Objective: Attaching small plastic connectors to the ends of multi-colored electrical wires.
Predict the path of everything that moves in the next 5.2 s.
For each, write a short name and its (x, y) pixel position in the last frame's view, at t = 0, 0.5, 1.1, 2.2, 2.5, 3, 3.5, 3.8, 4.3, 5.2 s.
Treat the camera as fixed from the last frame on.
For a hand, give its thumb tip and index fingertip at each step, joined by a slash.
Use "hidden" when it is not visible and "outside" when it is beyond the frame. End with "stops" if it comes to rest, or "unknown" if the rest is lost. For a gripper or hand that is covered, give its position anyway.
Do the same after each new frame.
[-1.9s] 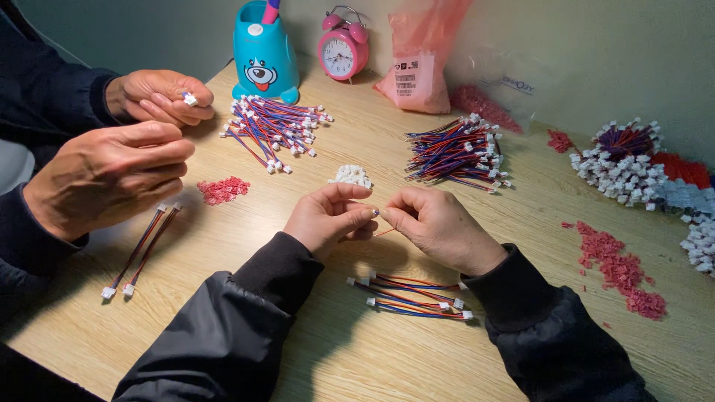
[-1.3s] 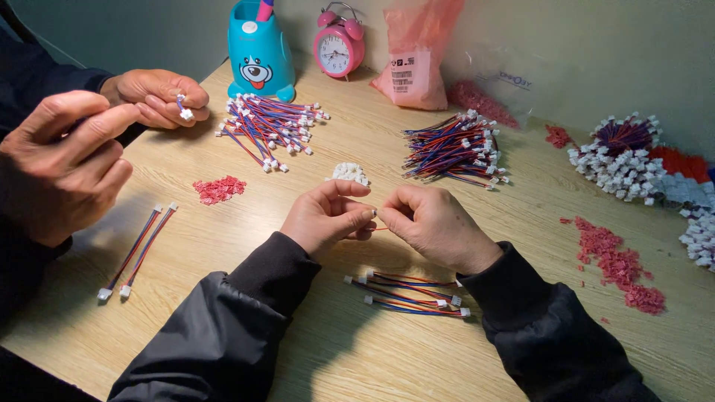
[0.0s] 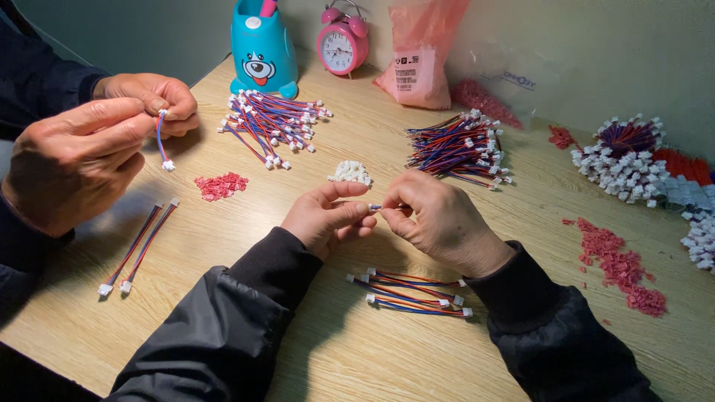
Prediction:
multicolored wire with white connectors: (382, 208) (379, 215) (365, 160) (235, 147) (237, 137) (239, 127) (239, 130) (238, 132) (239, 132) (331, 190)
multicolored wire with white connectors: hidden (472, 181) (479, 185) (464, 186) (468, 190) (465, 188) (467, 190) (477, 178) (480, 189) (494, 192)
left hand: (366, 207)/(364, 190) (370, 212)/(367, 194) (320, 180)/(317, 166) (233, 174)/(233, 168) (231, 172)/(235, 174) (232, 170)/(235, 174) (233, 170)/(237, 173) (229, 168)/(235, 172) (233, 170)/(238, 173) (290, 212)/(286, 198)
right hand: (385, 208)/(391, 211) (380, 213)/(388, 216) (507, 194)/(509, 184) (488, 199)/(489, 198) (491, 202)/(491, 200) (488, 202)/(488, 196) (486, 204)/(483, 200) (510, 183)/(505, 183) (523, 182)/(509, 173) (530, 179)/(526, 171)

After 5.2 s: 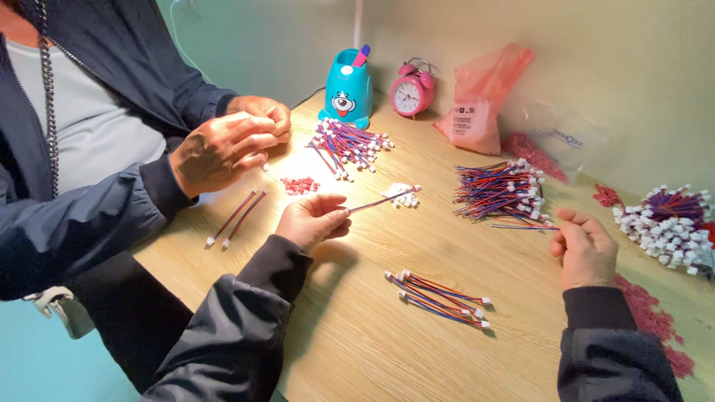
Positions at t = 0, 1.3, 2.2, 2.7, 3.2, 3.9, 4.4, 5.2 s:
multicolored wire with white connectors: (382, 201) (347, 206) stops
multicolored wire with white connectors: (525, 228) (472, 234) (452, 231) (451, 227) (450, 226) (469, 239) (457, 238) (455, 239)
left hand: (347, 213)/(345, 203) (461, 237)/(459, 223) (446, 235)/(449, 232) (432, 230)/(435, 231) (427, 230)/(429, 227) (450, 233)/(453, 234) (444, 234)/(446, 234) (444, 234)/(442, 240)
right hand: (562, 223)/(559, 216) (477, 230)/(470, 218) (456, 218)/(453, 227) (464, 217)/(463, 231) (469, 219)/(473, 211) (483, 244)/(482, 244) (462, 239)/(463, 242) (459, 244)/(459, 249)

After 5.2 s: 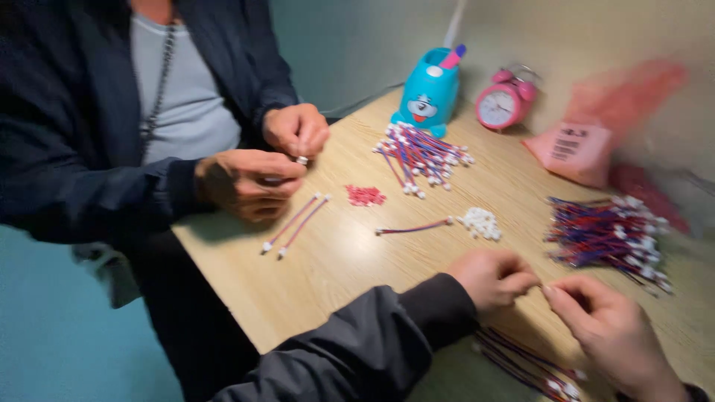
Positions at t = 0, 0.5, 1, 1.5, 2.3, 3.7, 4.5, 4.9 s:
multicolored wire with white connectors: (543, 287) (534, 284) (530, 283) (528, 292) (541, 291) (529, 297) (527, 300) (527, 305)
left hand: (531, 280)/(526, 286) (522, 274)/(523, 276) (523, 276)/(519, 280) (527, 279)/(523, 281) (465, 231)/(466, 233) (513, 278)/(513, 270) (514, 286)/(513, 278) (515, 291)/(517, 282)
right hand: (547, 293)/(544, 298) (547, 289)/(543, 294) (541, 287)/(541, 295) (535, 291)/(529, 289) (543, 289)/(538, 289) (541, 293)/(537, 294) (538, 297)/(538, 303) (537, 300)/(539, 311)

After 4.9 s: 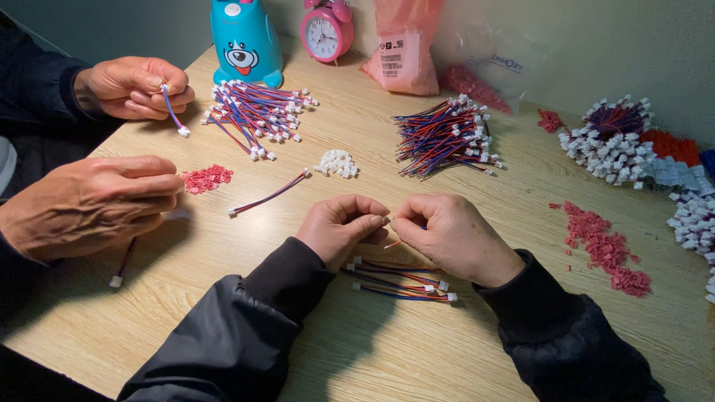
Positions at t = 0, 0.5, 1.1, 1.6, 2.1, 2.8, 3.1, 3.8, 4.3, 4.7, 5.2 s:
multicolored wire with white connectors: (392, 229) (392, 231) (391, 224) (389, 221) (390, 223) (388, 213) stops
small white plastic connector: (387, 218) (387, 219) (387, 215) (382, 209) (384, 217) (377, 205) (380, 205) (379, 212) stops
left hand: (384, 218)/(385, 209) (385, 222)/(386, 211) (384, 219)/(385, 207) (378, 211)/(380, 201) (384, 217)/(384, 206) (374, 205)/(375, 198) (376, 206)/(376, 201) (378, 209)/(379, 203) stops
right hand: (392, 222)/(398, 232) (392, 224)/(397, 230) (396, 221)/(396, 224) (393, 217)/(389, 219) (394, 222)/(394, 225) (390, 206)/(387, 205) (388, 205)/(392, 210) (384, 215)/(387, 214) (388, 215)/(392, 219) (392, 213)/(391, 215) (394, 214)/(393, 214)

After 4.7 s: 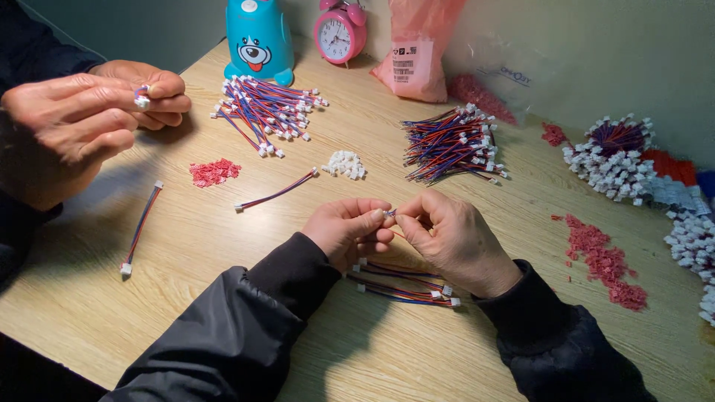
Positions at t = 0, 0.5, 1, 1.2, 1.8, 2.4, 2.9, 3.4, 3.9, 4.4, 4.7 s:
multicolored wire with white connectors: (394, 219) (397, 220) (396, 221) (396, 221) (407, 208) (390, 206) (393, 208) (393, 208) (393, 212) (414, 217) (397, 251)
left hand: (385, 212)/(387, 208) (385, 215)/(388, 210) (386, 215)/(389, 211) (387, 216)/(390, 211) (379, 205)/(382, 200) (376, 203)/(378, 197) (378, 205)/(381, 202) (379, 206)/(384, 203) (384, 210)/(386, 206) (375, 211)/(377, 204) (350, 215)/(352, 202)
right hand: (403, 217)/(402, 219) (404, 218)/(403, 218) (404, 219)/(407, 220) (401, 218)/(406, 222) (397, 211)/(397, 207) (394, 211)/(395, 212) (394, 212)/(403, 216) (398, 208)/(405, 214) (395, 209)/(403, 219) (455, 172)/(454, 169) (489, 177)/(488, 171)

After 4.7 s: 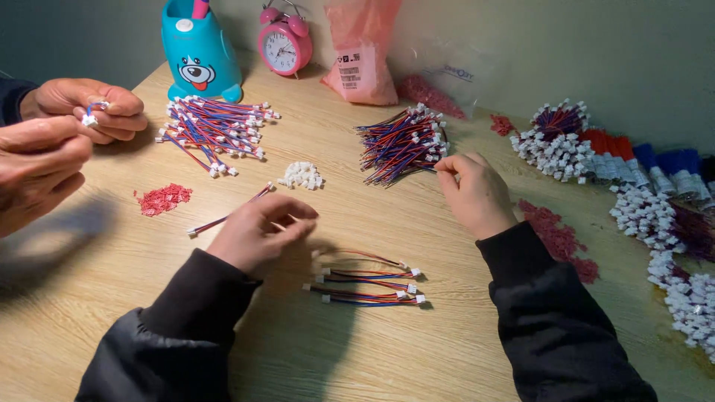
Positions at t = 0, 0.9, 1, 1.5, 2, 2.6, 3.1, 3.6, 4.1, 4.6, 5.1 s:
small bunch of wires with connectors on both ends: (368, 286) (367, 304) (358, 307) (191, 302) (142, 283) (126, 280) stops
large pile of wires with one bare end: (403, 143) (403, 143) (403, 143) (404, 144) (398, 192) stops
multicolored wire with one white connector: hidden hidden hidden hidden hidden hidden (391, 224) (386, 209) (381, 228) (379, 228) (378, 218)
left hand: (310, 226)/(310, 213) (358, 293)/(360, 262) (362, 307)/(363, 282) (187, 316)/(214, 300) (121, 278)/(158, 255) (368, 209)/(377, 190) (392, 231)/(398, 217) (352, 219)/(352, 219) (372, 223)/(373, 214) (370, 219)/(370, 219) (368, 214)/(369, 216)
right hand: (442, 173)/(441, 167) (361, 324)/(370, 308) (366, 317)/(378, 303) (435, 147)/(413, 123) (431, 213)/(409, 183) (408, 198)/(408, 191) (398, 231)/(399, 223) (426, 221)/(427, 191) (389, 225)/(389, 234) (388, 222)/(389, 233) (390, 215)/(389, 226)

